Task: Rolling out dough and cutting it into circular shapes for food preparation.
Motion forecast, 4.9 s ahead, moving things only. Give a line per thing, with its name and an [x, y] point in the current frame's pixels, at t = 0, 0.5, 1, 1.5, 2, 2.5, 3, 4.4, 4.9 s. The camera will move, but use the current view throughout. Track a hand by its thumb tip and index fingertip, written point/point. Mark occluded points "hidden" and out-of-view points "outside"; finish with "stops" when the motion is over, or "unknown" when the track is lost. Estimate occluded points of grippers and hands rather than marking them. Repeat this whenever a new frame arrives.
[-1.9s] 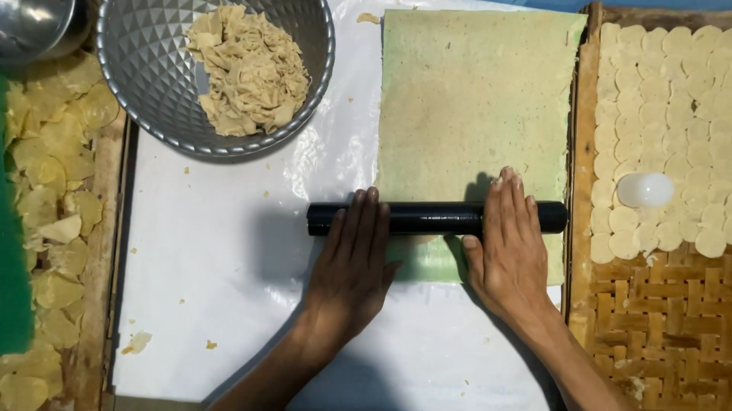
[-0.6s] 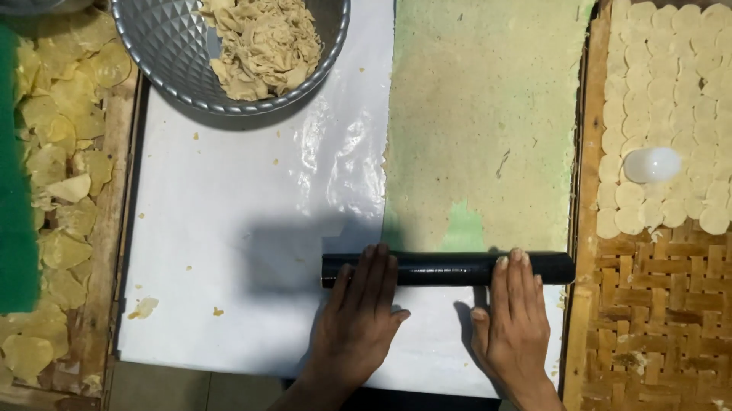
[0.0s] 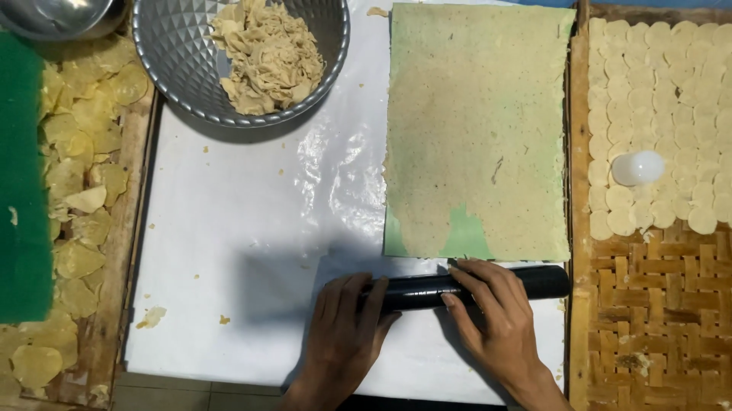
black rolling pin: [446, 291] [418, 253] [416, 202] [404, 194] [393, 167] [390, 111] stops
left hand: [398, 306]/[383, 281] [337, 284]/[320, 250] [351, 255]/[326, 228] [344, 249]/[321, 225] [334, 238]/[309, 215] [337, 169]/[303, 138] [346, 150]/[321, 126] [351, 144]/[321, 113] [349, 148]/[321, 121]
right hand: [447, 294]/[452, 269] [592, 305]/[589, 293] [492, 267]/[491, 267] [551, 262]/[550, 260] [490, 277]/[493, 263] [438, 186]/[442, 178] [275, 23]/outside outside outside

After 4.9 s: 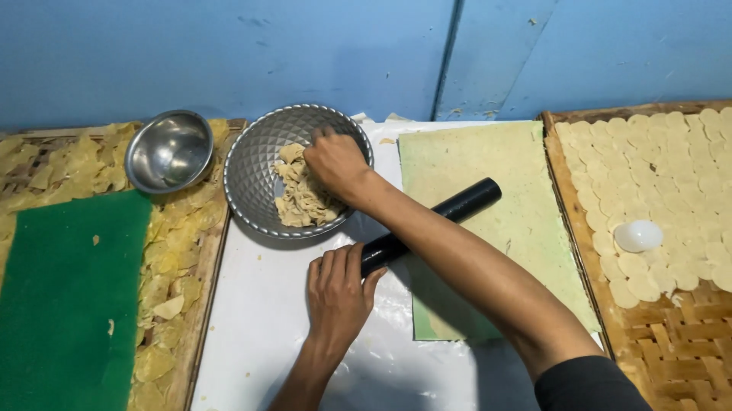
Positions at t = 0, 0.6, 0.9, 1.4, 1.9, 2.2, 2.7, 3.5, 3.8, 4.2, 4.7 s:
black rolling pin: [414, 233] [394, 212] [398, 219] [399, 221] [402, 217] [432, 222] [446, 259] [445, 264] [432, 262] [442, 288] [458, 332]
green sheet covered with rolled dough: [489, 226] [489, 226] [489, 226] [489, 226] [489, 226] [476, 215] [466, 217] stops
small piece of dough: hidden [410, 198] [489, 264] [478, 280] [475, 270] [475, 270] [475, 270] [475, 270] [475, 270] hidden hidden
left hand: [384, 266]/[361, 246] [371, 259]/[341, 244] [371, 262]/[343, 246] [373, 263]/[342, 248] [369, 260]/[342, 242] [387, 268]/[364, 241] [406, 279]/[405, 248] [420, 263]/[392, 233] [433, 227]/[406, 195] [437, 277]/[411, 240] [432, 369]/[422, 324]
right hand: [306, 158]/[328, 167] [399, 204]/[397, 197] [493, 287]/[486, 270] [493, 310]/[484, 301] [482, 359]/[475, 314] [472, 329]/[464, 322] [484, 233]/[483, 210] [466, 235]/[489, 192] [463, 215]/[489, 180] [478, 269]/[490, 234] [509, 363]/[514, 316]

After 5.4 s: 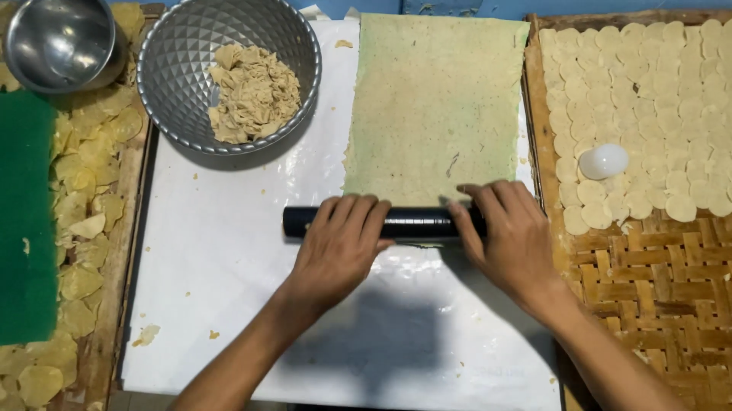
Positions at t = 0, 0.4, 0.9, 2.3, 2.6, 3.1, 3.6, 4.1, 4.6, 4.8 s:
black rolling pin: [403, 224] [406, 176] [405, 187] [403, 211] [404, 216] [402, 213] [410, 254] [383, 303] [362, 308] [361, 307]
green sheet covered with rolled dough: [436, 128] [436, 128] [436, 128] [436, 128] [436, 128] [436, 128] [436, 128] [436, 128] [451, 121] [449, 121]
left hand: [403, 241]/[391, 201] [406, 143]/[379, 107] [392, 155]/[378, 116] [390, 177]/[368, 132] [386, 195]/[368, 148] [388, 184]/[362, 139] [395, 270]/[378, 224] [363, 316]/[352, 289] [341, 309]/[333, 286] [339, 306]/[333, 284]
right hand: [450, 205]/[462, 193] [427, 126]/[445, 96] [429, 152]/[440, 110] [422, 174]/[430, 135] [426, 195]/[430, 152] [421, 183]/[427, 144] [434, 279]/[445, 233] [457, 275]/[434, 266] [462, 233]/[444, 239] [453, 244]/[442, 248]

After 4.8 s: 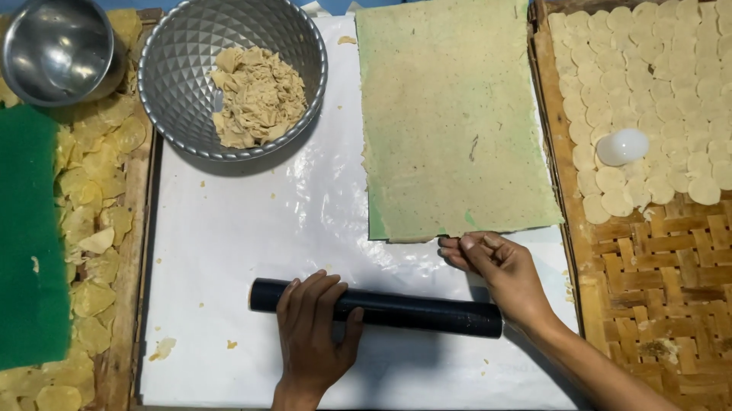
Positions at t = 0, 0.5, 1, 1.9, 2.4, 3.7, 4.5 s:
black rolling pin: [376, 308] [375, 307] [377, 307] [374, 306] [375, 305] [392, 213] [402, 293]
left hand: [354, 308]/[347, 287] [355, 305]/[345, 285] [355, 304]/[346, 284] [355, 304]/[345, 283] [354, 305]/[345, 283] [417, 197]/[392, 155] [403, 308]/[396, 284]
right hand: [465, 240]/[453, 244] [438, 241]/[423, 239] [413, 234]/[398, 236] [425, 252]/[410, 238] [455, 216]/[451, 194] [456, 180]/[461, 136] [512, 298]/[519, 272]

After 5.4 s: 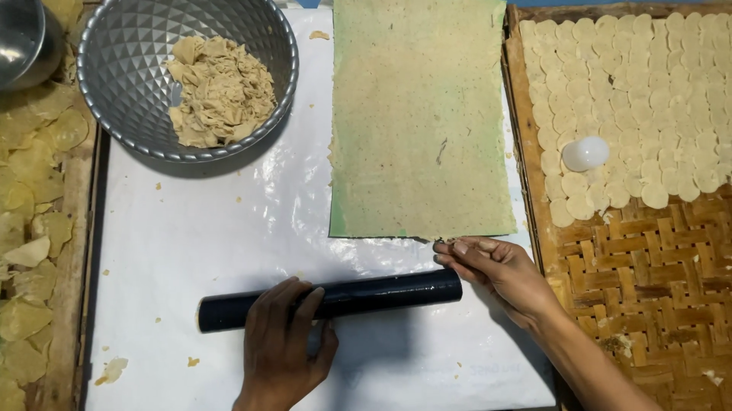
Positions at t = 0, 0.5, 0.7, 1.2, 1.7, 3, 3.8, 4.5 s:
black rolling pin: [331, 300] [321, 299] [307, 298] [304, 300] [301, 300] [301, 299] [318, 237] [319, 242]
left hand: [327, 319]/[319, 291] [316, 320]/[308, 291] [305, 318]/[296, 288] [298, 322]/[293, 289] [296, 319]/[288, 290] [296, 319]/[290, 288] [340, 255]/[334, 213] [360, 284]/[330, 223]
right hand: [460, 247]/[446, 245] [442, 243]/[431, 243] [431, 240]/[422, 243] [426, 267]/[414, 264] [413, 197]/[408, 207] [393, 233]/[389, 223] [414, 204]/[406, 187] [399, 256]/[414, 197]

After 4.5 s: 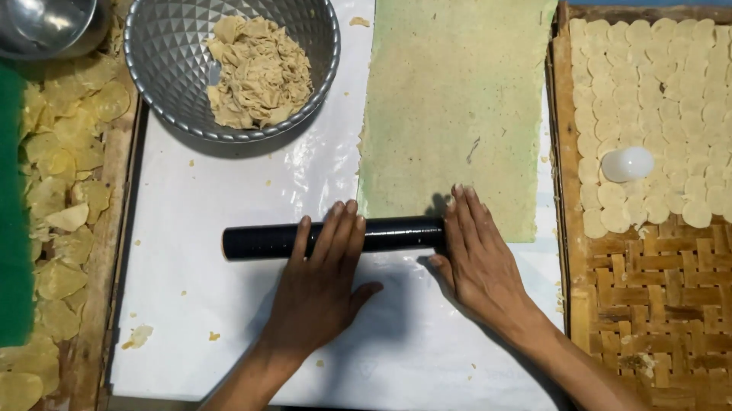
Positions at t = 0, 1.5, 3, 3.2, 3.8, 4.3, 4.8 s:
black rolling pin: [347, 236] [298, 303] [294, 307] [300, 306] stops
left hand: [384, 283]/[360, 219] [315, 308]/[300, 288] [312, 309]/[297, 288] [312, 310]/[299, 289] [318, 305]/[304, 287] stops
right hand: [427, 259]/[449, 200] [445, 261]/[427, 254] [317, 88]/[309, 74] [312, 73]/[311, 80] [299, 48]/[295, 63] [386, 180]/[383, 170] [395, 194]/[370, 168]

